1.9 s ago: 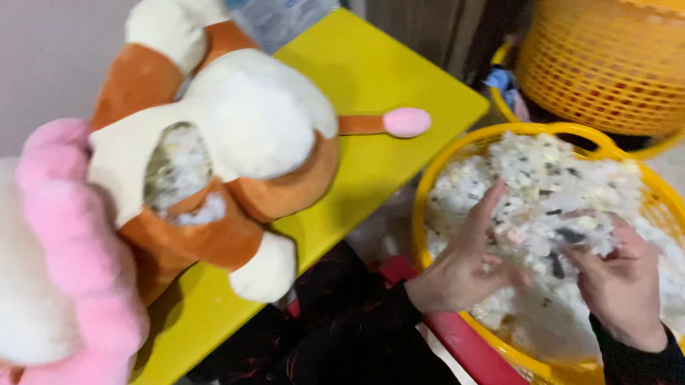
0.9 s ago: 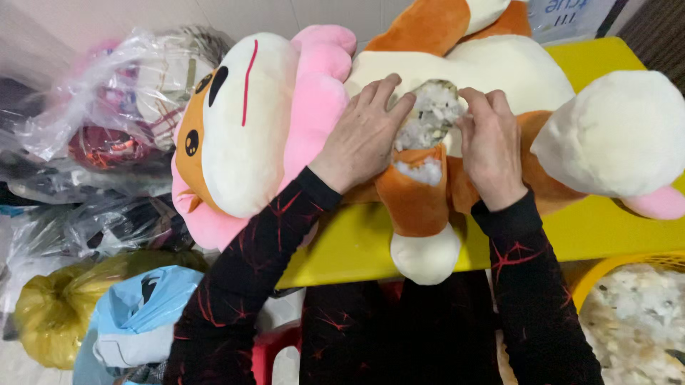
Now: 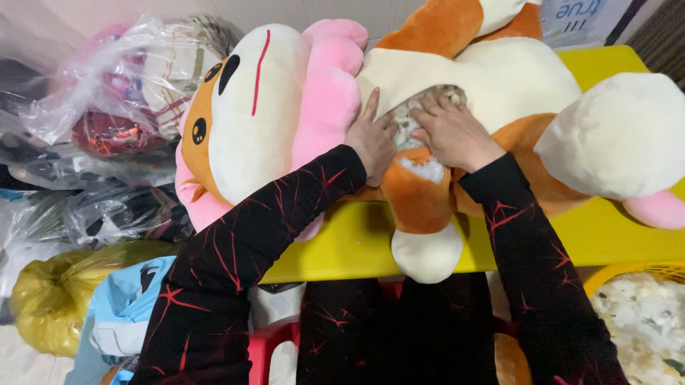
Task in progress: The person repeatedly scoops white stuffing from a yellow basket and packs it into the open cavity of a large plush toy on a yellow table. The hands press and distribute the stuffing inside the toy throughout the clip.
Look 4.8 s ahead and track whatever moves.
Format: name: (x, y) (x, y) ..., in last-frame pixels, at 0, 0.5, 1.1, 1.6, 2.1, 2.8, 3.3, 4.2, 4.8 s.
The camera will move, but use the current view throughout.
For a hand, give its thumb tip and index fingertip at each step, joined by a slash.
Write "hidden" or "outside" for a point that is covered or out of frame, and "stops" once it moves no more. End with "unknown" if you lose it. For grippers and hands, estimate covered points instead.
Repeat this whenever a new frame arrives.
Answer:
left hand: (374, 169)/(382, 147) (364, 166)/(357, 161) (428, 168)/(432, 150) (559, 291)/(572, 272) (662, 384)/(673, 371) outside outside (460, 203)/(474, 187) outside
right hand: (414, 135)/(414, 111) (421, 146)/(445, 157) (484, 181)/(480, 133) outside (621, 350)/(638, 338) outside outside (533, 294)/(528, 261) (610, 375)/(620, 351)

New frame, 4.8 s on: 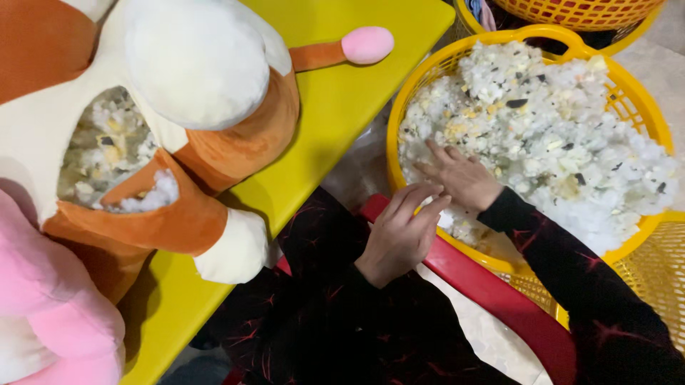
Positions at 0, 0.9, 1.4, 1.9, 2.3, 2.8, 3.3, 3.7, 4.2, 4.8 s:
large plush lion toy: (107, 160) (107, 160) (107, 160) (110, 162) (124, 176) (99, 165) stops
clump of white stuffing: hidden (595, 125) (204, 205) (110, 156) hidden hidden hidden hidden hidden hidden
clump of white stuffing: hidden hidden hidden hidden hidden hidden hidden (546, 101) (536, 90) (446, 114)
left hand: (435, 220)/(444, 197) (493, 165)/(480, 116) (195, 225)/(151, 206) (95, 195)/(85, 164) (136, 183)/(140, 187) (368, 216)/(382, 190) (471, 175)/(486, 153) (515, 155)/(524, 112) (530, 93)/(526, 64) (441, 118)/(436, 87)
right hand: (438, 192)/(432, 170) (578, 128)/(591, 119) (226, 215)/(196, 193) (141, 148)/(120, 138) (159, 172)/(94, 156) (512, 123)/(513, 103) (511, 133)/(509, 102) (546, 120)/(555, 67) (529, 139)/(569, 41) (506, 163)/(523, 68)

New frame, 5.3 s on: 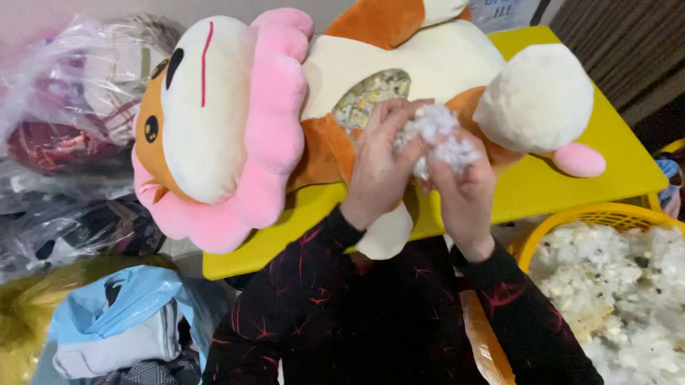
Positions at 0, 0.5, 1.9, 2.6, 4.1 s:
large plush lion toy: (342, 112) (352, 111) (354, 114) (322, 102) (322, 102)
clump of white stuffing: (437, 139) (377, 98) (381, 101) hidden hidden
left hand: (425, 144)/(424, 111) (352, 120)/(335, 64) (348, 135)/(352, 125) (518, 285)/(543, 263) (588, 264)/(578, 237)
right hand: (434, 165)/(447, 136) (401, 106)/(413, 54) (402, 137)/(403, 127) outside outside

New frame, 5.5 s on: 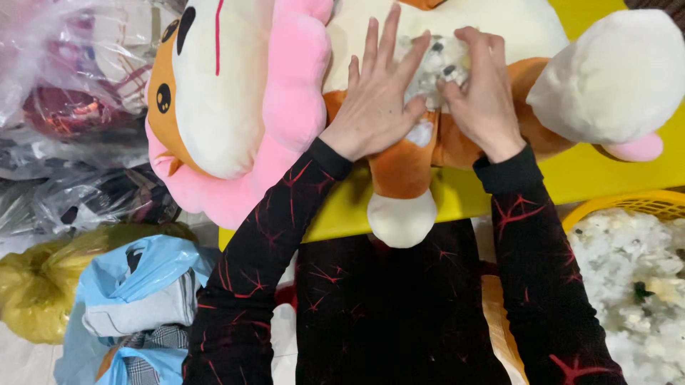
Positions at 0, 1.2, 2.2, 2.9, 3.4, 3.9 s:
large plush lion toy: (385, 80) (377, 94) (363, 82) stops
clump of white stuffing: hidden hidden hidden outside outside (578, 279)
left hand: (417, 98)/(427, 32) (400, 146)/(349, 131) (521, 181)/(546, 151) outside outside (566, 251)/(581, 232)
right hand: (445, 83)/(461, 32) (408, 107)/(443, 122) outside outside outside (564, 318)/(590, 260)

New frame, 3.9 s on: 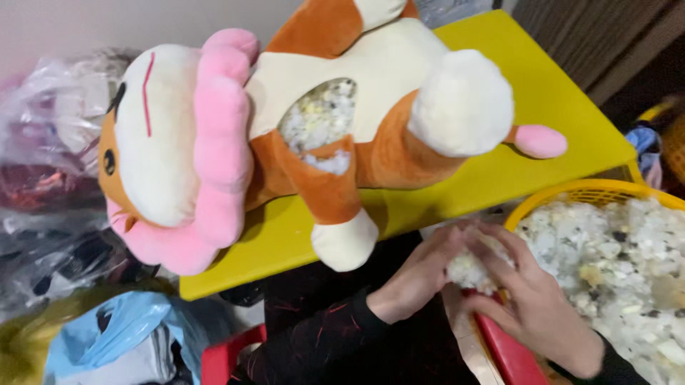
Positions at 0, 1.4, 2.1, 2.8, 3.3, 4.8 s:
large plush lion toy: (294, 134) (319, 125) (297, 141) (278, 127) stops
clump of white stuffing: hidden hidden hidden hidden (670, 271) (576, 267)
left hand: (459, 240)/(476, 221) (318, 161)/(292, 151) (340, 155)/(343, 124) (603, 285)/(648, 258) (679, 283)/(684, 263) (583, 262)/(578, 249)
right hand: (470, 298)/(475, 243) (335, 150)/(374, 155) (426, 248)/(408, 221) (628, 298)/(631, 279) (663, 288)/outside (661, 315)/outside

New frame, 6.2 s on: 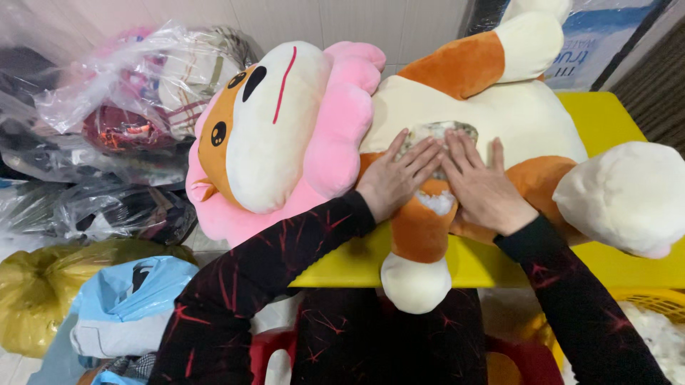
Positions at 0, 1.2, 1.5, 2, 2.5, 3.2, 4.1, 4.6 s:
large plush lion toy: (401, 144) (404, 146) (404, 149) (402, 159) (401, 144) stops
clump of white stuffing: hidden hidden hidden hidden hidden outside outside (498, 198)
left hand: (414, 183)/(439, 152) (401, 177)/(420, 149) (382, 177)/(380, 180) (428, 208)/(454, 175) outside outside outside (488, 196)/(495, 165)
right hand: (460, 202)/(445, 151) (452, 191)/(426, 153) (457, 210)/(479, 187) (510, 317)/(495, 252) outside outside outside (495, 219)/(497, 191)

